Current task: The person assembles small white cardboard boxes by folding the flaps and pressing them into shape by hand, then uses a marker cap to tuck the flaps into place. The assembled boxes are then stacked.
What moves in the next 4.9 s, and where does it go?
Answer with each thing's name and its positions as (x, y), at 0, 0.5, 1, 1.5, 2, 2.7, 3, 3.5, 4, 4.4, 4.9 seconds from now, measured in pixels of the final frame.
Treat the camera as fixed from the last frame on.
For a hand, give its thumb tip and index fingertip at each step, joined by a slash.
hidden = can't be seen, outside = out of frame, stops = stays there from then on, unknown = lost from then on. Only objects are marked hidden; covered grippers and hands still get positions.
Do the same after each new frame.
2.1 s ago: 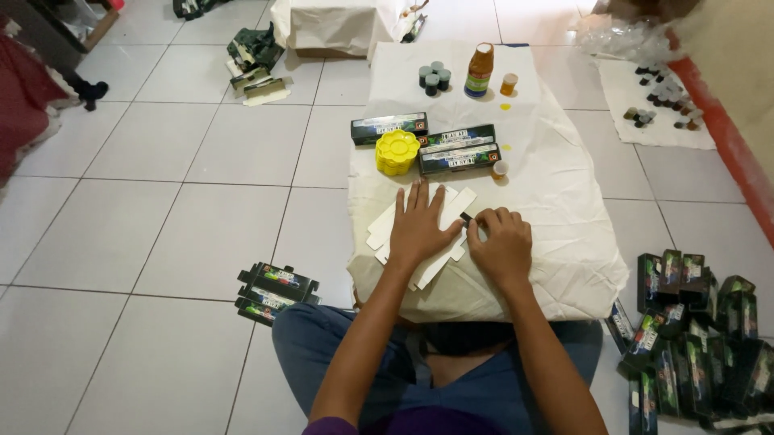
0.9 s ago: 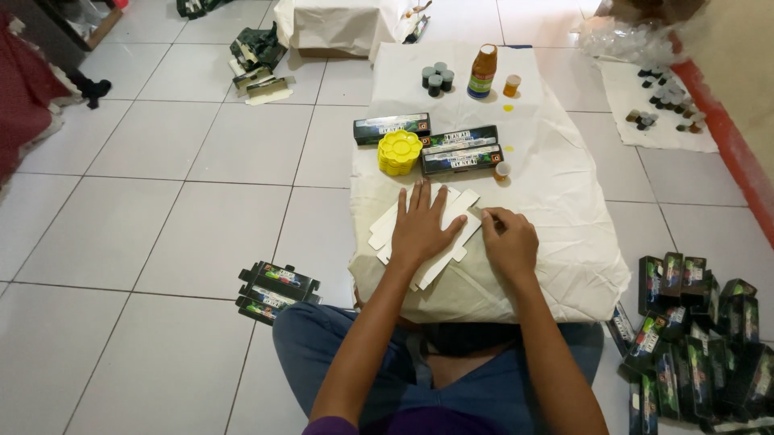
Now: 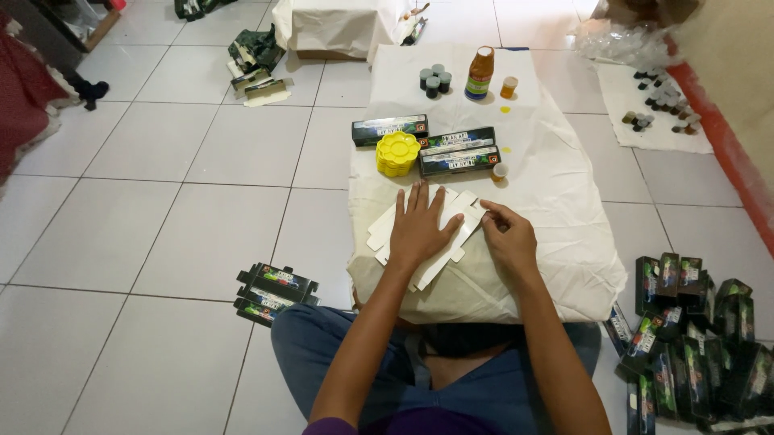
right hand: (486, 222)/(481, 204) (483, 219)/(479, 210) (472, 231)/(468, 211) (476, 231)/(467, 215) (470, 234)/(464, 218) (471, 225)/(469, 221) (474, 222)/(473, 223) (477, 222)/(478, 228) (475, 229)/(471, 221) (475, 228)/(465, 222) (481, 227)/(475, 226)

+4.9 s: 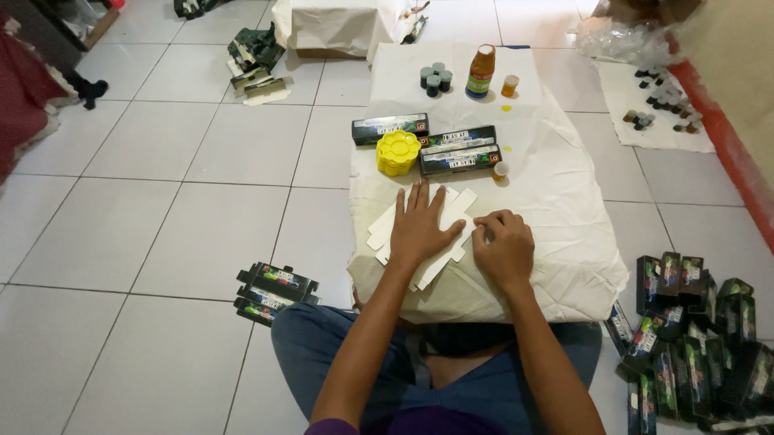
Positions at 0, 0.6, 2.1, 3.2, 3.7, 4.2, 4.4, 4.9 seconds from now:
left hand: (464, 222)/(443, 190) (465, 221)/(442, 190) (465, 219)/(442, 190) (461, 212)/(443, 189) (461, 211)/(443, 188) (461, 216)/(443, 188) (458, 219)/(445, 194) (451, 237)/(460, 220)
right hand: (482, 227)/(476, 225) (483, 227)/(478, 225) (483, 225)/(478, 225) (475, 228)/(474, 212) (474, 225)/(471, 207) (482, 225)/(470, 214) (483, 224)/(470, 217) (485, 226)/(476, 221)

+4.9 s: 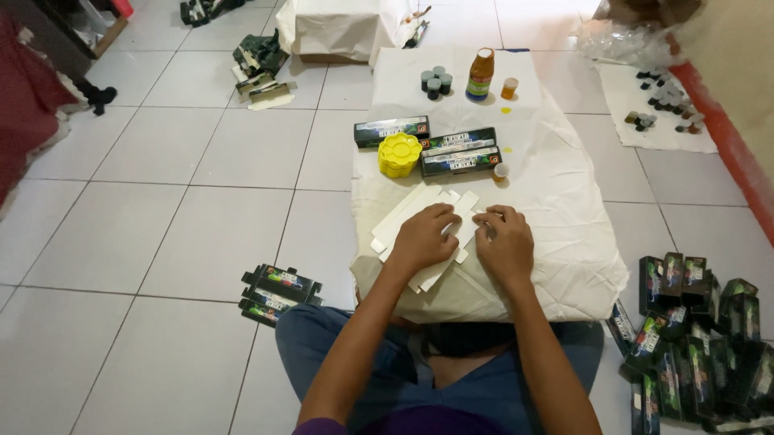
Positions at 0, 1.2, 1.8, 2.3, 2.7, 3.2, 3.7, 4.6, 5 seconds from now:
unfolded cardboard box, white inside and black printed outside: (427, 236) (441, 244) stops
left hand: (450, 238)/(459, 221) (466, 230)/(454, 205) (460, 232)/(461, 219) stops
right hand: (484, 227)/(475, 222) (483, 232)/(478, 223) (475, 232)/(471, 228) (471, 232)/(470, 224) (473, 236)/(471, 230) (477, 242)/(475, 238) (467, 239)/(467, 224) (474, 235)/(473, 235) (466, 236)/(469, 226)

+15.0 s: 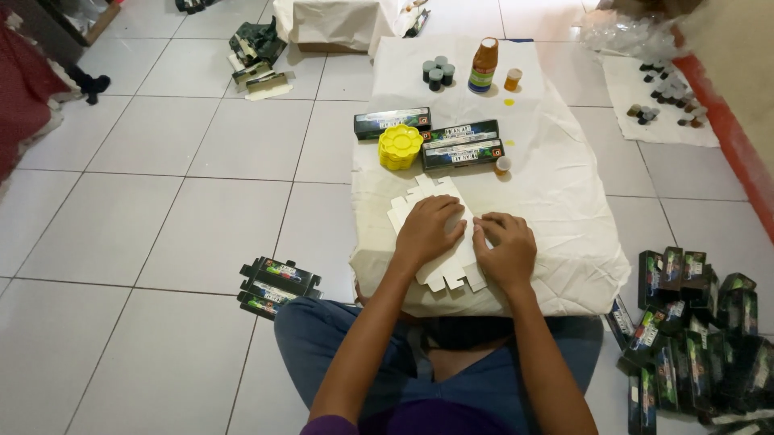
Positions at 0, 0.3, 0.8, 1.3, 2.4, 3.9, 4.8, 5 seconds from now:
left hand: (463, 226)/(462, 209) (464, 226)/(462, 209) (463, 226)/(461, 208) (463, 225)/(462, 208) (454, 228)/(457, 210) (459, 223)/(457, 202) (446, 223)/(448, 198) (449, 228)/(448, 192)
right hand: (476, 226)/(476, 225) (475, 226)/(475, 221) (469, 229)/(469, 217) (476, 227)/(476, 223) (467, 221)/(473, 214) (485, 210)/(477, 202) (458, 232)/(457, 214) (460, 232)/(453, 204)

